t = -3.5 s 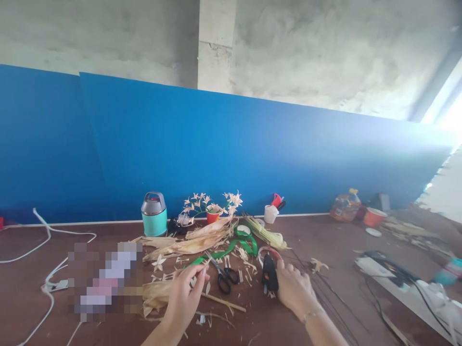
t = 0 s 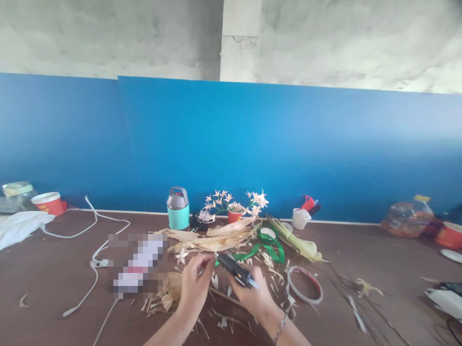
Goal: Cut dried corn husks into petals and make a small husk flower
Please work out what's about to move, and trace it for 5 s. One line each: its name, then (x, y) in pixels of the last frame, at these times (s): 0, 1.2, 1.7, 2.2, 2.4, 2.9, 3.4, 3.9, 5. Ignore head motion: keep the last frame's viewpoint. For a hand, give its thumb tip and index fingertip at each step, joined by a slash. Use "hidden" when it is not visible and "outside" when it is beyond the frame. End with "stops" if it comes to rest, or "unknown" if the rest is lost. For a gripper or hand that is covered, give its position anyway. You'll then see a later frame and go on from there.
black hot glue gun: (235, 269) hidden (237, 270) (264, 267) (297, 279) (288, 270) (300, 284) stops
small husk flower on a thin stem: (216, 256) (215, 257) (217, 257) (217, 256) (218, 256) (215, 256) (217, 255) (227, 266) (229, 267)
small cut husk petal: (230, 291) (230, 291) (230, 291) (230, 291) (230, 291) (230, 291) (231, 287) (231, 264) (231, 263)
left hand: (214, 258)/(217, 258) (214, 258)/(217, 258) (215, 261)/(218, 266) (215, 262)/(217, 265) (216, 261)/(218, 264) (213, 258)/(215, 261) (216, 260)/(218, 264) (225, 272)/(225, 283) (227, 275)/(227, 286)

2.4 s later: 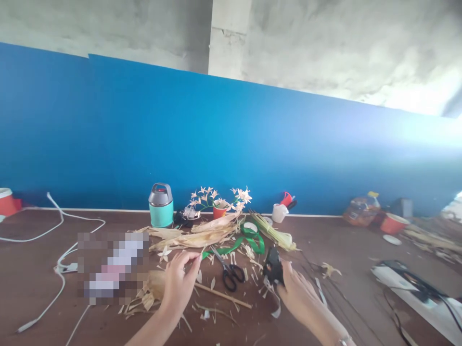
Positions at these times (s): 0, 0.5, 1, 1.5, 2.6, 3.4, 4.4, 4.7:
black hot glue gun: (274, 267) (267, 259) (277, 271) stops
small husk flower on a thin stem: (203, 251) (199, 251) (202, 250) (211, 260) (213, 260) (213, 260) (215, 258) (212, 256)
small cut husk petal: (213, 284) (213, 284) (214, 280) (215, 258) (215, 257) (215, 258) (218, 255) hidden
left hand: (200, 256)/(202, 259) (197, 254)/(199, 256) (200, 255)/(202, 258) (209, 266)/(209, 276) (211, 269)/(211, 279) (212, 269)/(211, 279) (214, 265)/(215, 274) (210, 260)/(211, 268)
right hand: (281, 283)/(276, 269) (265, 272)/(260, 271) (218, 277)/(215, 280) (221, 260)/(218, 263) (221, 261)/(218, 263) (221, 262)/(217, 265) (224, 255)/(222, 258) (224, 254)/(220, 256)

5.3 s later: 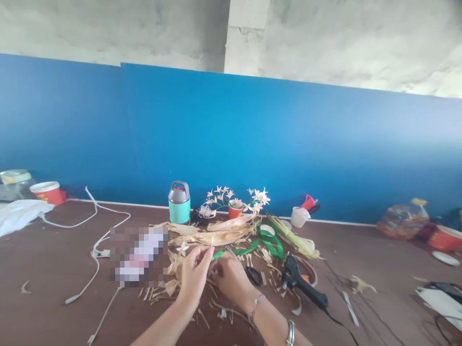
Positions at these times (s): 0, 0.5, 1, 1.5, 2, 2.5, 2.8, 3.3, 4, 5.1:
small husk flower on a thin stem: (212, 242) (218, 246) (224, 252) stops
left hand: (214, 248)/(215, 253) (218, 251)/(220, 259) (223, 256)/(223, 264) (222, 255)/(222, 263) (221, 256)/(223, 262) (222, 256)/(223, 263) (222, 257)/(223, 264) (222, 258)/(224, 266) stops
right hand: (218, 272)/(214, 273) (230, 246)/(232, 251) (229, 249)/(232, 254) (230, 250)/(231, 253) (233, 252)/(229, 245) stops

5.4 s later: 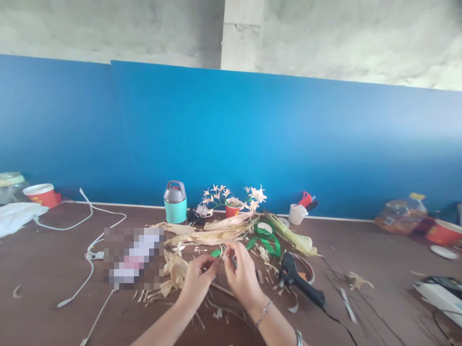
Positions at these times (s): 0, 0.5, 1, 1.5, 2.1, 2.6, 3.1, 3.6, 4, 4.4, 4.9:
black hot glue gun: (294, 277) (294, 277) (294, 277) (291, 273) (279, 249) (227, 266) (228, 268) (228, 267) (228, 268) (229, 268) (233, 269)
small husk flower on a thin stem: (222, 250) (220, 251) (215, 245) (213, 243) (213, 242) (212, 244) (213, 245) (213, 246) (213, 246) (214, 246) (217, 247)
left hand: (219, 261)/(221, 268) (218, 256)/(221, 263) (216, 252)/(218, 257) (214, 251)/(217, 256) (214, 250)/(217, 257) (214, 250)/(217, 258) (215, 250)/(217, 258) (214, 250)/(217, 259) (215, 250)/(217, 258) (215, 250)/(218, 257) (217, 253)/(219, 261)
right hand: (229, 254)/(224, 247) (231, 255)/(227, 246) (234, 253)/(229, 245) (282, 267)/(275, 258) (278, 259)/(277, 252) (232, 274)/(230, 272) (232, 275)/(229, 273) (232, 275)/(229, 273) (233, 275)/(230, 273) (232, 275)/(230, 272) (240, 274)/(237, 269)

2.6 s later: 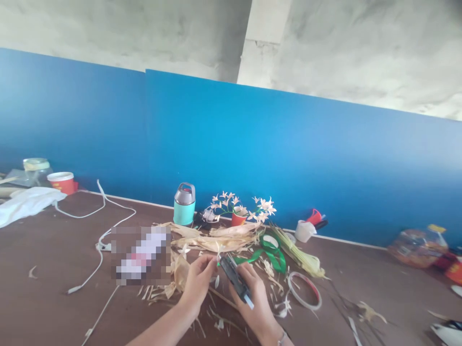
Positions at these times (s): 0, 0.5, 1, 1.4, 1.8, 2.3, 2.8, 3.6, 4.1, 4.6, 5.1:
black hot glue gun: (235, 276) (235, 278) (235, 278) (235, 278) (236, 278) (240, 280) (294, 291) (301, 309) stops
small cut husk petal: hidden hidden hidden hidden hidden hidden hidden (215, 276) (224, 250) stops
right hand: (235, 285)/(234, 283) (235, 287)/(233, 284) (236, 286)/(233, 284) (236, 287)/(234, 284) (236, 286)/(234, 283) (244, 287)/(241, 281) (303, 312)/(298, 297) (217, 279)/(216, 279) (228, 255)/(225, 258) (230, 258)/(227, 260) (229, 255)/(222, 254)

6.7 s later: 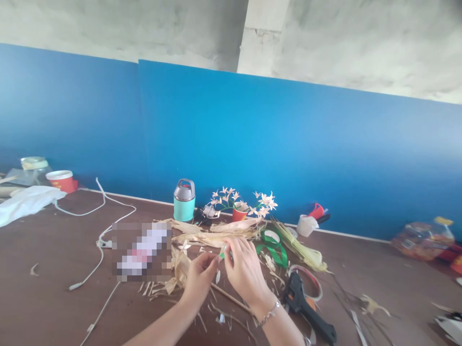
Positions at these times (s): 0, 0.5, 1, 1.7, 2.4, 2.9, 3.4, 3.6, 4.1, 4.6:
black hot glue gun: (302, 303) (302, 303) (302, 303) (302, 303) (297, 296) (297, 293) (292, 271) (268, 265) (236, 275) (236, 276)
small husk flower on a thin stem: (221, 250) (221, 250) (221, 250) (218, 245) (216, 242) (217, 242) (217, 242) (217, 243) (219, 250) (220, 250)
left hand: (221, 256)/(221, 265) (221, 256)/(222, 264) (221, 257)/(222, 264) (218, 251)/(220, 258) (215, 248)/(219, 255) (217, 249)/(219, 262) (216, 249)/(219, 262) (217, 249)/(220, 258) (220, 253)/(222, 265) (221, 253)/(222, 264)
right hand: (231, 251)/(223, 245) (231, 252)/(222, 244) (230, 252)/(222, 244) (238, 244)/(232, 237) (323, 321)/(309, 299) (292, 306)/(299, 287) (289, 278)/(289, 270) (266, 273)/(264, 271) (238, 282)/(231, 277) (240, 285)/(231, 276)

